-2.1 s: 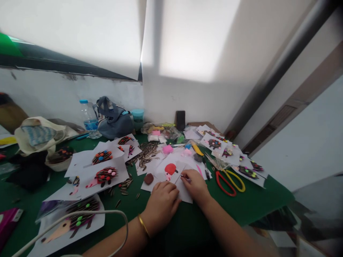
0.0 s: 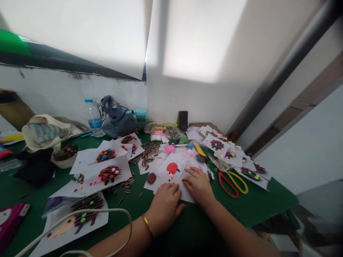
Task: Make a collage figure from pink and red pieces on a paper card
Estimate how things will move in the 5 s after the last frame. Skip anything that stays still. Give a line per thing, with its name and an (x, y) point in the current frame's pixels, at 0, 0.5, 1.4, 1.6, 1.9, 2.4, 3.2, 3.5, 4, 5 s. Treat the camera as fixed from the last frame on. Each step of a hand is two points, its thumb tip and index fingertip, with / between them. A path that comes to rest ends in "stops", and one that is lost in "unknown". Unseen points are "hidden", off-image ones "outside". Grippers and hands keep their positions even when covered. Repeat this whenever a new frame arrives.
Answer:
small dark clay piece: (182, 177) (177, 172) stops
right hand: (186, 180)/(183, 181) (179, 173)/(177, 173) (181, 179)/(176, 174) (183, 177)/(177, 171) (182, 178)/(176, 171) (183, 179)/(175, 172) (182, 179)/(175, 173) (182, 179)/(176, 172) (182, 180)/(175, 172) (208, 171)/(206, 172)

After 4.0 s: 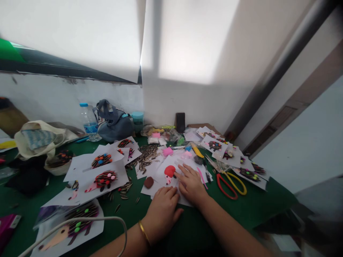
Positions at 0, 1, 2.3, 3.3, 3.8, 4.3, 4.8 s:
pink sculpting tool: (200, 174) (201, 169) (183, 178) (183, 177) (182, 176) (186, 185) (185, 186)
right hand: (180, 183)/(173, 176) (206, 173)/(204, 174) (179, 177)/(180, 179) (180, 176)/(180, 179) (181, 176)/(179, 178) (184, 179)/(174, 173) (182, 180)/(174, 174)

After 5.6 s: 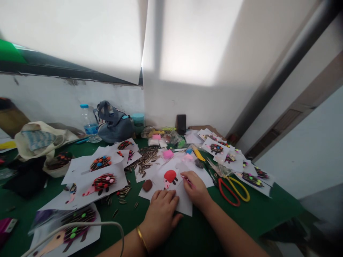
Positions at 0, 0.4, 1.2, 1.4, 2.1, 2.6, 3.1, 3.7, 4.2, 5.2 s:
pink sculpting tool: (188, 181) (185, 182) (183, 185) (182, 185) (184, 188) (180, 188) (180, 188) (180, 188) (180, 186) (183, 180)
right hand: (185, 180)/(180, 176) (183, 181)/(183, 182) (182, 184)/(181, 186) (183, 184)/(182, 186) (181, 184)/(180, 187) (179, 186)/(179, 189) (179, 186)/(178, 189) (179, 187)/(179, 190) (181, 184)/(181, 187) (184, 190)/(174, 183)

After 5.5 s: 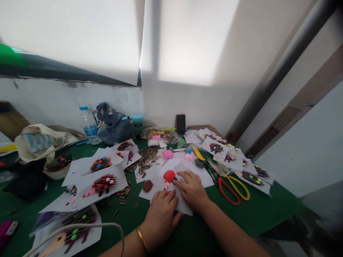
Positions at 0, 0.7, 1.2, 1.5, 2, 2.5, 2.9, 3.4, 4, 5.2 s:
pink sculpting tool: (183, 179) hidden hidden hidden hidden hidden hidden (188, 174) (181, 178) (182, 179)
right hand: (182, 189)/(173, 183) (181, 188)/(171, 181) (177, 189)/(168, 181) (176, 187)/(167, 180) (173, 185)/(165, 180) (175, 183)/(166, 178) (176, 181)/(168, 174) (187, 174)/(185, 169) (180, 184)/(174, 179) (179, 187)/(172, 183)

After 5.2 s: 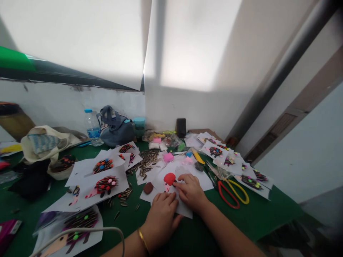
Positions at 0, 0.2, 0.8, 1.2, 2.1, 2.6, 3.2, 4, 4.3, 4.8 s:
pink sculpting tool: (182, 181) (182, 182) (189, 180) (192, 177) (179, 182) (182, 182) (180, 185) (180, 188) (180, 188) (183, 185)
right hand: (179, 189)/(173, 185) (179, 191)/(173, 187) (187, 182)/(188, 177) (194, 179)/(193, 180) (181, 182)/(181, 184) (184, 183)/(180, 177) (181, 187)/(177, 178) (180, 188)/(176, 186) (180, 188)/(176, 186) (184, 183)/(182, 185)

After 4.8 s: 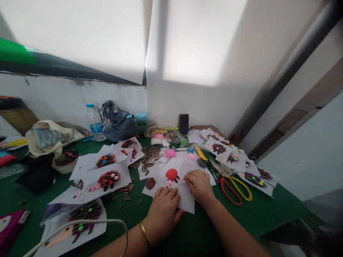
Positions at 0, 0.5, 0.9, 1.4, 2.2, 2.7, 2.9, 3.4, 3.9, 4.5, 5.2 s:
pink sculpting tool: (185, 181) (180, 182) (180, 185) (177, 186) (181, 185) (178, 184) (178, 183) (178, 183) (177, 184) (175, 185) (183, 177)
right hand: (186, 178)/(184, 181) (183, 180)/(180, 182) (181, 185)/(179, 186) (179, 186)/(174, 184) (182, 184)/(181, 187) (180, 184)/(180, 188) (180, 183)/(180, 187) (180, 183)/(180, 186) (181, 185)/(177, 184) (180, 185)/(175, 184) (187, 178)/(184, 178)

